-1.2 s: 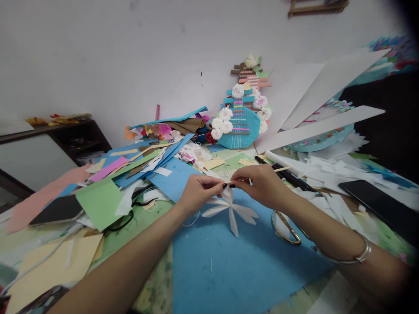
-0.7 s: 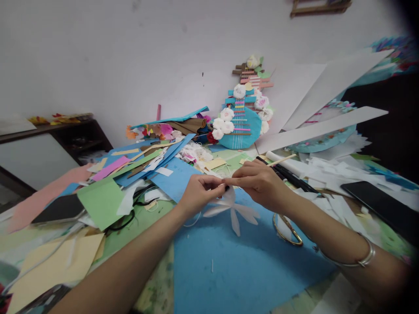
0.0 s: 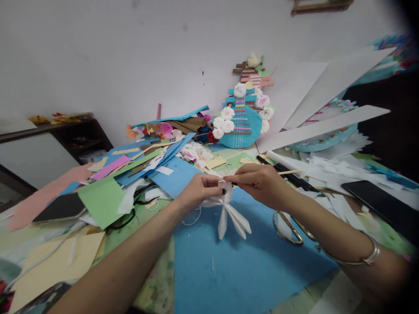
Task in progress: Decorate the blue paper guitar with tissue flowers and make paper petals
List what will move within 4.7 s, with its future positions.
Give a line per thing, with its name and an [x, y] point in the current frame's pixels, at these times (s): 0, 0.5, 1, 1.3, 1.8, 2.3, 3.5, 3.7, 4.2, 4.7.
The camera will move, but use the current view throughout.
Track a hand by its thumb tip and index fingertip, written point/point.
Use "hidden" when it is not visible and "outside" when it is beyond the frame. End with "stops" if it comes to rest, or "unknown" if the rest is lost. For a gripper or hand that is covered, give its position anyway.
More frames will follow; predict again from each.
white tissue paper flower: [226, 204] [227, 205] [226, 203] [226, 203] [226, 202] [226, 200] [237, 224] [237, 224] [240, 223] [241, 219]
thin wooden skewer: [262, 175] [261, 176] [263, 177] [264, 176] [259, 176] [263, 177] [268, 203] [268, 203] [273, 199] [277, 197]
left hand: [229, 192]/[232, 188] [232, 190]/[232, 188] [231, 188]/[233, 184] [228, 177]/[227, 189] [227, 182]/[233, 180] [229, 181]/[229, 182] [240, 203]/[239, 202] [240, 203]/[238, 204] [236, 202]/[238, 201] [240, 206]/[241, 195]
right hand: [237, 181]/[223, 181] [237, 179]/[223, 180] [238, 178]/[223, 175] [237, 179]/[222, 177] [237, 180]/[236, 181] [235, 179]/[242, 184] [243, 193]/[252, 208] [242, 192]/[252, 207] [242, 193]/[249, 202] [247, 196]/[253, 203]

